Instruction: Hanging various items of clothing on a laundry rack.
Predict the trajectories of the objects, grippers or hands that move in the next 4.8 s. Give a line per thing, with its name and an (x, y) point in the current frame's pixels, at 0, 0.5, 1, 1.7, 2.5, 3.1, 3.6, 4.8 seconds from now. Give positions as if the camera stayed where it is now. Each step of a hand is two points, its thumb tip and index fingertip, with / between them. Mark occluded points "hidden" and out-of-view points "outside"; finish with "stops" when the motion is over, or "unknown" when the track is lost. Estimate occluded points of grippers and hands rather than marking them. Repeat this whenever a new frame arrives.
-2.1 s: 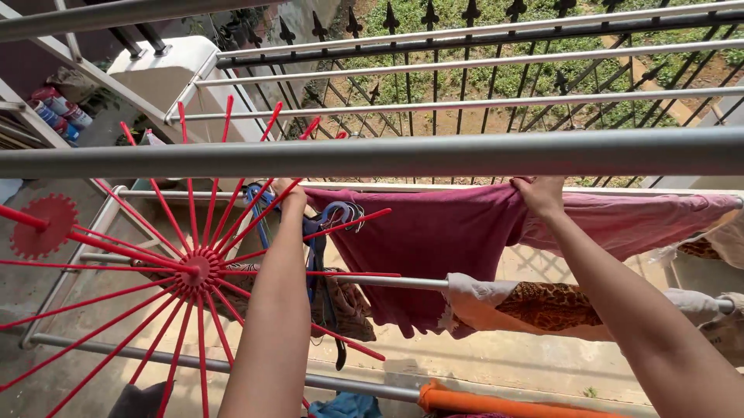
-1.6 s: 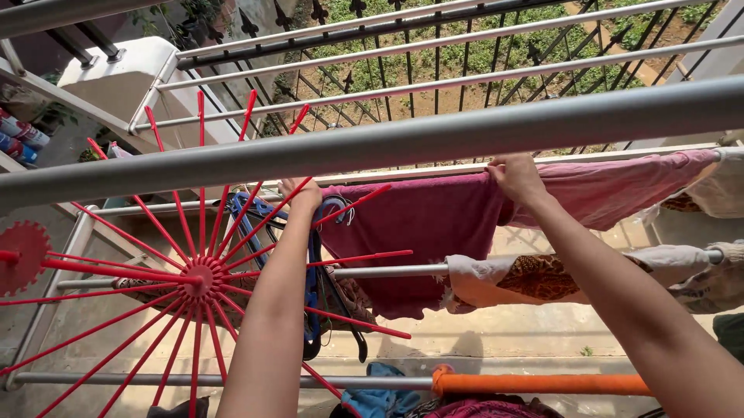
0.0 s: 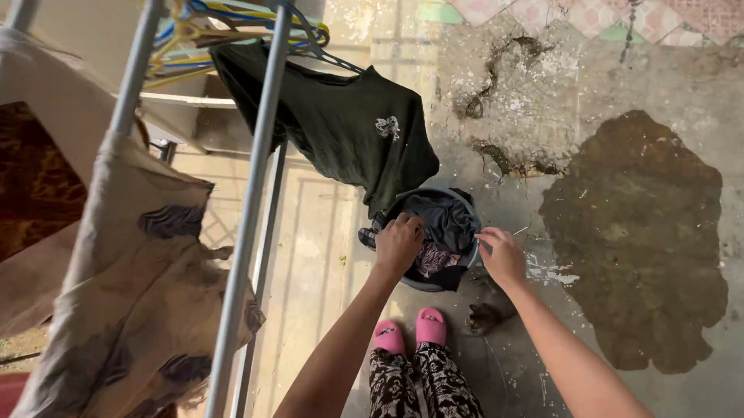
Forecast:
dark gray boxer briefs: (442, 218) (439, 220) (455, 190) (405, 285) outside (281, 356) outside outside
left hand: (422, 230)/(422, 222) (423, 233)/(422, 226) (457, 251)/(435, 225) (422, 252)/(393, 187) outside outside outside outside
right hand: (481, 243)/(479, 235) (448, 250)/(445, 237) (500, 182)/(499, 176) (420, 314)/(393, 166) outside (228, 130)/(146, 105) (227, 280)/(202, 264) (66, 248)/outside

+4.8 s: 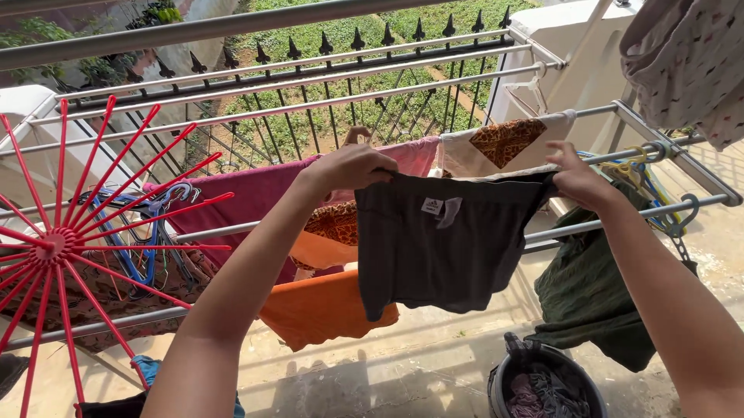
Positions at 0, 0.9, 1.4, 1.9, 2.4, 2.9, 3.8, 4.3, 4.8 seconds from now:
dark gray boxer briefs: (442, 238) (473, 181) (546, 29) (487, 42) (476, 52) (478, 54) (615, 21) (541, 45) (541, 45)
left hand: (389, 180)/(391, 182) (396, 119)/(409, 110) (420, 85)/(433, 61) (440, 11)/outside (380, 13)/(379, 1) (403, 34)/(407, 24) outside (565, 182)/(574, 174) (584, 336)/(590, 333)
right hand: (551, 179)/(549, 156) (567, 82)/(554, 77) outside outside outside outside outside (622, 220)/(629, 191) outside/(662, 410)

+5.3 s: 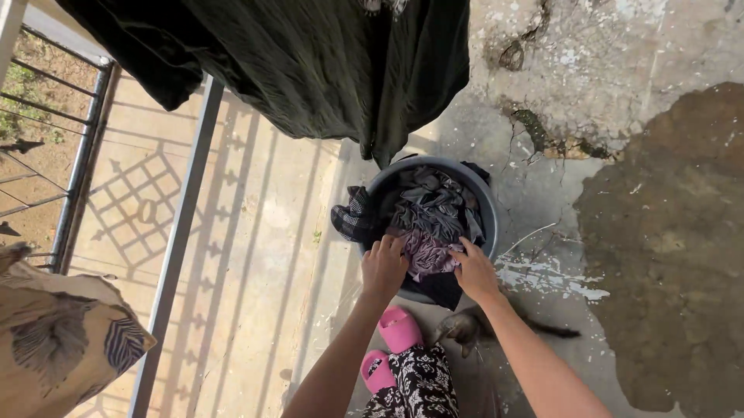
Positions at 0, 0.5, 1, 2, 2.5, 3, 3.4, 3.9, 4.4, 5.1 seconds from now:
plaid shorts: (430, 211) (424, 212) (480, 244) (557, 295) hidden hidden hidden hidden hidden hidden
left hand: (403, 258)/(403, 242) (409, 279)/(401, 251) (440, 292)/(434, 244) (407, 49)/(379, 66) unknown
right hand: (457, 268)/(450, 251) (451, 236)/(447, 232) (559, 166)/(545, 143) unknown

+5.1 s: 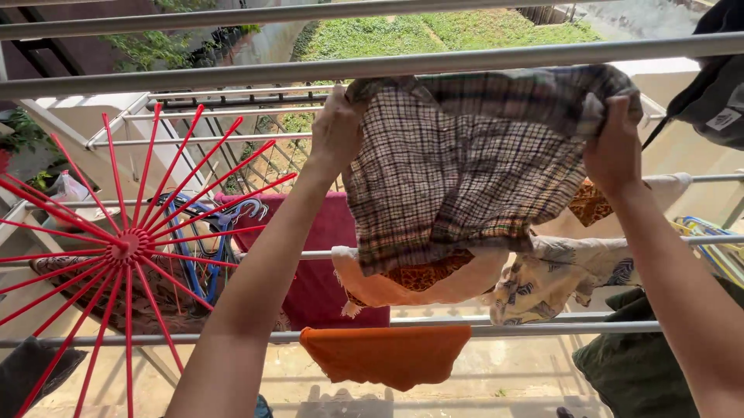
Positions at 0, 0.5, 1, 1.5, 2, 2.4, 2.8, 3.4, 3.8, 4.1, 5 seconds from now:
plaid shorts: (465, 163) (550, 71) (541, 75) (519, 86) (487, 104) hidden hidden hidden hidden hidden hidden
left hand: (350, 120)/(364, 98) outside (500, 20)/(475, 7) (418, 1)/(393, 18) (675, 288)/(694, 282) outside outside outside outside outside outside
right hand: (597, 130)/(608, 106) outside outside outside (734, 346)/outside outside outside outside outside outside outside

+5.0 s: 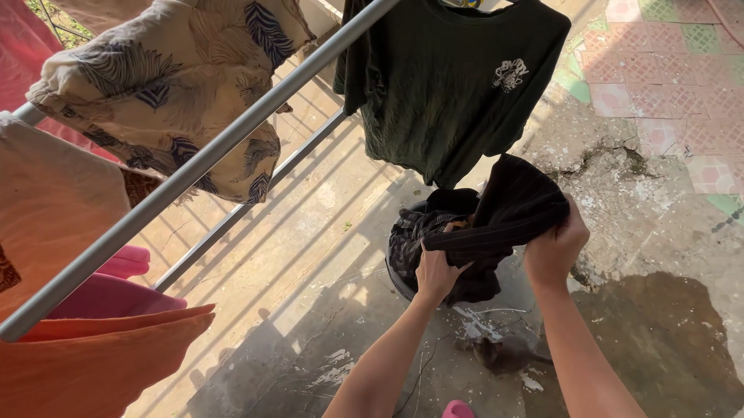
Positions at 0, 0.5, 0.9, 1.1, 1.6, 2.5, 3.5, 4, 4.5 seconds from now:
black pinstriped garment: (500, 221) (464, 247) (465, 255) (467, 243) (524, 263) (538, 210) (496, 267) (508, 304) (499, 280)
orange-brown cloth: hidden hidden (437, 275) (419, 272) (439, 301) (457, 279) (465, 224) stops
left hand: (470, 265)/(450, 226) (460, 249)/(465, 252) (445, 279)/(434, 243) (456, 296)/(442, 246) (442, 255)/(431, 254) (458, 206)/(462, 202) (444, 255)/(450, 242) (476, 296)/(480, 274) (466, 296)/(468, 286)
right hand: (548, 200)/(540, 205) (477, 266)/(503, 238) (486, 249)/(484, 246) (482, 242)/(490, 258) (552, 231)/(564, 255) (621, 162)/(620, 177) (510, 274)/(512, 255) (543, 312)/(545, 296) (516, 297)/(520, 296)

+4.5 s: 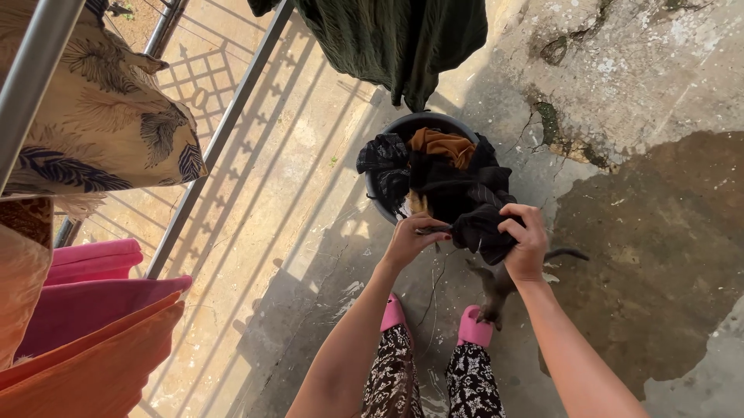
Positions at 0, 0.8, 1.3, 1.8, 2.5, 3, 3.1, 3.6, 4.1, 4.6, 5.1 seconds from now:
black pinstriped garment: (477, 215) (458, 215) (449, 222) (443, 231) (447, 229) (465, 224) (478, 215) hidden (398, 269) outside outside
orange-brown cloth: (442, 146) (442, 146) (442, 146) (442, 146) (442, 146) (442, 146) (442, 146) (470, 332) (493, 300) (475, 311) (454, 325)
left hand: (445, 235)/(447, 224) (422, 222)/(434, 211) (435, 220)/(437, 217) (411, 200)/(418, 202) (426, 215)/(427, 211) (456, 235)/(454, 218) (464, 230)/(453, 222) unknown
right hand: (499, 229)/(502, 229) (475, 220)/(471, 214) (452, 227)/(456, 215) (447, 232)/(449, 224) (452, 225)/(455, 218) (489, 207)/(491, 198) (522, 188)/(522, 180) unknown

